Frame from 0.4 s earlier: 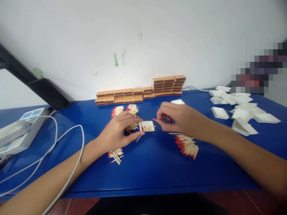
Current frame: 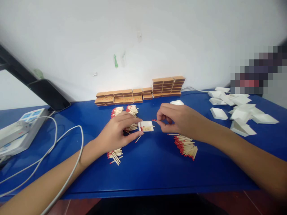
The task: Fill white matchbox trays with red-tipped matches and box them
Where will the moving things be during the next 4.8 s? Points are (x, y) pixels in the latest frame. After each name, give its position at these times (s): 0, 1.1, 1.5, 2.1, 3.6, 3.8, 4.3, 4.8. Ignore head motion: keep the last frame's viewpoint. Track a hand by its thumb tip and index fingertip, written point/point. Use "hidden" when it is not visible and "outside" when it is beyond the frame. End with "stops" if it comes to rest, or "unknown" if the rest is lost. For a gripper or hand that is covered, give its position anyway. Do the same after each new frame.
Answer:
red-tipped match: (157, 121) (154, 124) (154, 123) (150, 128) hidden hidden hidden hidden
red-tipped match: hidden hidden hidden hidden (171, 131) (171, 128) (164, 125) (157, 125)
left hand: (143, 133)/(144, 122) (145, 136)/(147, 124) (144, 136)/(147, 124) (147, 139)/(150, 126) (143, 133)/(144, 121) (143, 133)/(145, 122) (144, 135)/(145, 123) (145, 136)/(146, 125)
right hand: (161, 122)/(163, 123) (160, 124)/(160, 126) (161, 125)/(160, 127) (151, 129)/(153, 130) (178, 136)/(180, 135) (174, 132)/(178, 132) (167, 127)/(172, 127) (160, 126)/(164, 126)

